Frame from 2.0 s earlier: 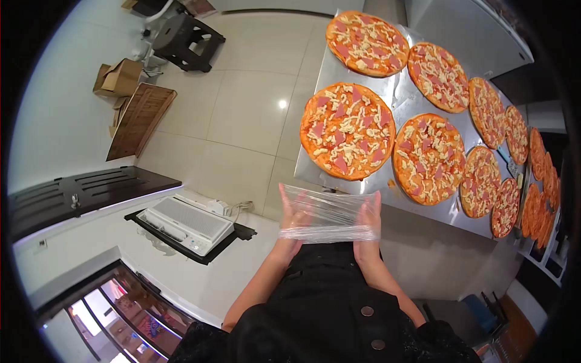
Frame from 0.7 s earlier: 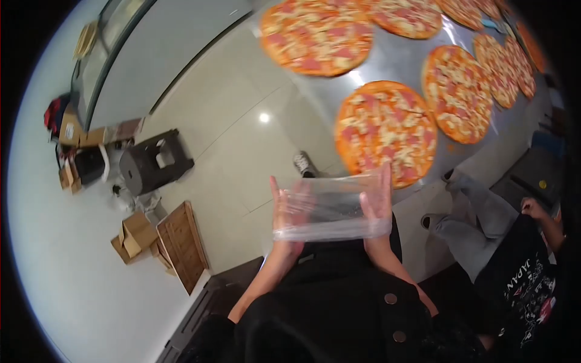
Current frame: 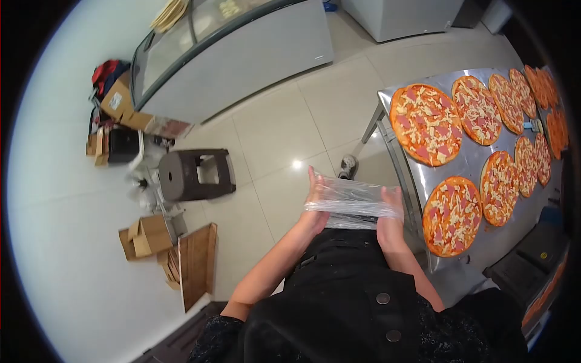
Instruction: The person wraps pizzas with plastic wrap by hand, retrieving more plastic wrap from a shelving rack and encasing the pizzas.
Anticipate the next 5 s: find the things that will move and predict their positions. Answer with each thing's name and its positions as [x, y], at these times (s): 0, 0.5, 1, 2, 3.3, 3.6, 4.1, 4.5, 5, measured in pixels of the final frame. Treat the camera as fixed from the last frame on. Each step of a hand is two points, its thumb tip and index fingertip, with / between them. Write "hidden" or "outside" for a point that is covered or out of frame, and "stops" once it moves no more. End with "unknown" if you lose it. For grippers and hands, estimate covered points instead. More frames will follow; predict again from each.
clear plastic wrap: [354, 201] [395, 157] [390, 140] [396, 140] [406, 139] [414, 134] [412, 129] [418, 125] [407, 132]
left hand: [318, 176]/[308, 171] [383, 119]/[370, 117] [387, 103]/[381, 101] [392, 104]/[383, 102] [408, 118]/[411, 125] [412, 115]/[415, 122] [409, 114]/[412, 117] [417, 106]/[416, 98] [406, 111]/[401, 106]
right hand: [384, 192]/[392, 186] [422, 170]/[432, 175] [417, 159]/[423, 169] [426, 157]/[428, 161] [410, 164]/[414, 165] [417, 154]/[422, 151] [421, 152]/[423, 146] [429, 142]/[437, 144] [423, 147]/[426, 149]

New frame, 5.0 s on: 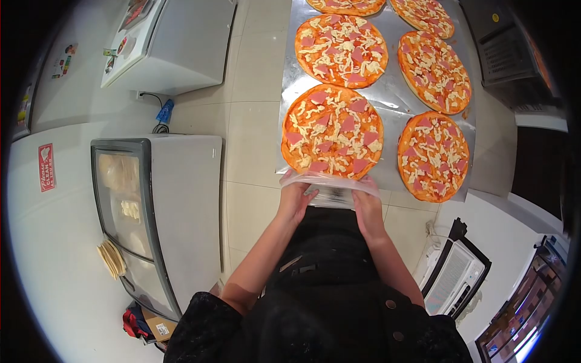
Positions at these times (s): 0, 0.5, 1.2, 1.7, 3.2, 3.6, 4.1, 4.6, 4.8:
clear plastic wrap: [330, 188] [330, 184] [338, 167] [330, 166] [330, 157] [333, 159] stops
left hand: [309, 174]/[300, 165] [305, 165]/[293, 160] [301, 158]/[310, 166] [273, 158]/[285, 165] [287, 139]/[286, 137] [291, 139]/[290, 133] [299, 148]/[298, 145] stops
right hand: [355, 185]/[357, 173] [362, 185]/[364, 165] [370, 179]/[369, 169] [380, 170]/[376, 168] [304, 114]/[282, 112] [315, 110]/[300, 115] [307, 126]/[304, 131] [309, 136]/[300, 139] [310, 133]/[305, 138]

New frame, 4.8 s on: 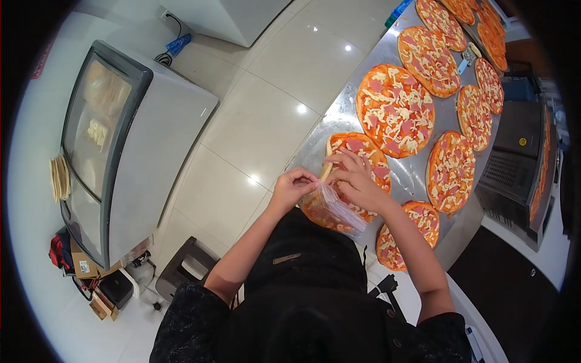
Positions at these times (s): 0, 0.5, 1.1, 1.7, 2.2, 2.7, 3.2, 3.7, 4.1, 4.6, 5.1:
clear plastic wrap: [336, 210] [333, 204] [331, 203] [331, 204] [332, 205] [330, 203] [330, 204] [333, 210] [337, 213] [323, 212] [320, 211]
left hand: [316, 186]/[315, 182] [300, 170]/[305, 169] [294, 166]/[297, 163] [297, 169]/[298, 161] [301, 148]/[303, 139] [364, 218]/[369, 215] [363, 225]/[365, 219] [361, 234]/[364, 228] [365, 235]/[366, 231] [339, 236]/[339, 229] [335, 234]/[334, 226]
right hand: [339, 186]/[331, 185] [402, 181]/[396, 168] [397, 197]/[399, 175] [400, 216]/[404, 206] [379, 234]/[390, 225] [397, 204]/[406, 194] [398, 200]/[404, 190] [390, 200]/[391, 189] [375, 192]/[378, 180] [370, 190]/[375, 180] [366, 190]/[373, 179]

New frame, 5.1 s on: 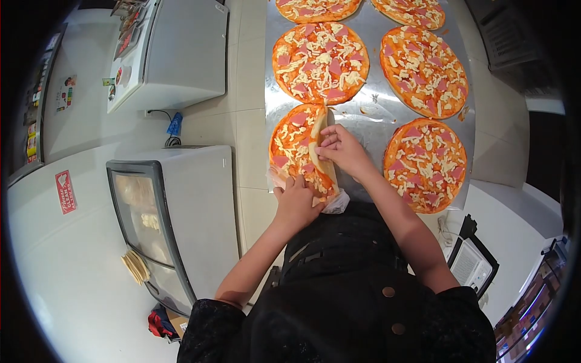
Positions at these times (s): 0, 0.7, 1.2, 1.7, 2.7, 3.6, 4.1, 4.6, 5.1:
clear plastic wrap: [308, 191] [310, 178] [314, 172] [320, 172] [307, 172] [308, 158] [313, 158] stops
left hand: [319, 205]/[315, 199] [334, 165]/[335, 157] [360, 143]/[362, 138] [265, 172]/[268, 168] [277, 167]/[278, 164] [273, 112]/[281, 115] [275, 104]/[290, 109] [275, 96]/[289, 97] [297, 124]/[299, 114]
right hand: [316, 150]/[322, 136] [324, 134]/[326, 128] [356, 118]/[351, 122] [267, 135]/[255, 138] [270, 129]/[259, 133] [341, 105]/[348, 109] [345, 100]/[346, 114] [331, 97]/[327, 119] [330, 106]/[320, 125]

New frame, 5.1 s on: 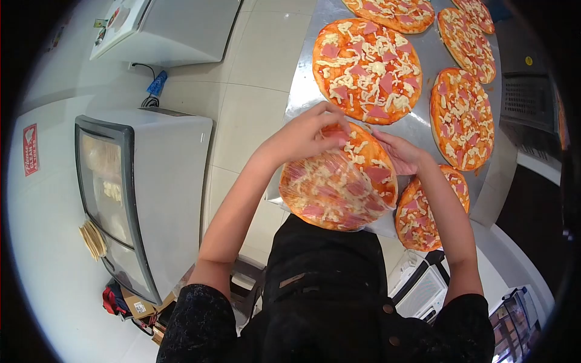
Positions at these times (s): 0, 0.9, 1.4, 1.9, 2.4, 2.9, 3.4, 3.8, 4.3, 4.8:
clear plastic wrap: [334, 185] [337, 185] [346, 179] [338, 177] [342, 191] [330, 192] [319, 175] [319, 176] [319, 182] [322, 189]
ham and cheese pizza: [338, 176] [341, 178] [340, 180] [334, 185] [336, 197] [326, 192] [319, 173] [317, 172] [321, 168] [323, 176]
left hand: [341, 143]/[345, 130] [345, 152]/[347, 146] [387, 124]/[398, 122] [331, 115]/[327, 96] [282, 174]/[281, 171] [319, 119]/[320, 122] [263, 219]/[255, 208] [289, 223]/[283, 218] [292, 256]/[292, 257] [290, 259]/[293, 258]
right hand: [375, 128]/[353, 143] [371, 128]/[350, 145] [377, 135]/[352, 148] [385, 161]/[360, 166] [404, 194]/[370, 196] [367, 221]/[344, 206] [341, 220]/[323, 197] [338, 211]/[321, 197] [338, 209]/[322, 197] [349, 221]/[333, 210]

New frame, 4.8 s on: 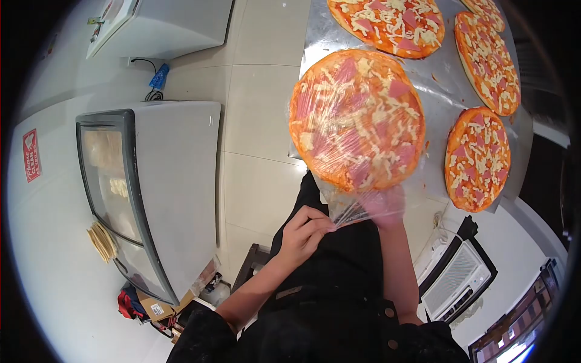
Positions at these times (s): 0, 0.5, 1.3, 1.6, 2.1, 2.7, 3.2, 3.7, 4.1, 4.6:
clear plastic wrap: [358, 136] [360, 131] [360, 131] [360, 131] [356, 125] [350, 121] [354, 126] [360, 133] [358, 127] [354, 120]
left hand: [327, 228]/[332, 225] [336, 234]/[337, 220] [332, 211]/[325, 211] [293, 102]/[283, 68] [359, 103]/[357, 61] [375, 132]/[382, 86] [388, 172]/[398, 139] [369, 210]/[390, 215] [356, 200]/[371, 179] [331, 180]/[351, 166]
right hand: [395, 174]/[374, 161] [420, 207]/[434, 185] [439, 194]/[443, 187] [432, 129]/[431, 97] [365, 87]/[365, 58] [407, 92]/[416, 62] [402, 124]/[410, 95] [411, 181]/[395, 185] [412, 178]/[397, 185] [418, 153]/[409, 165]

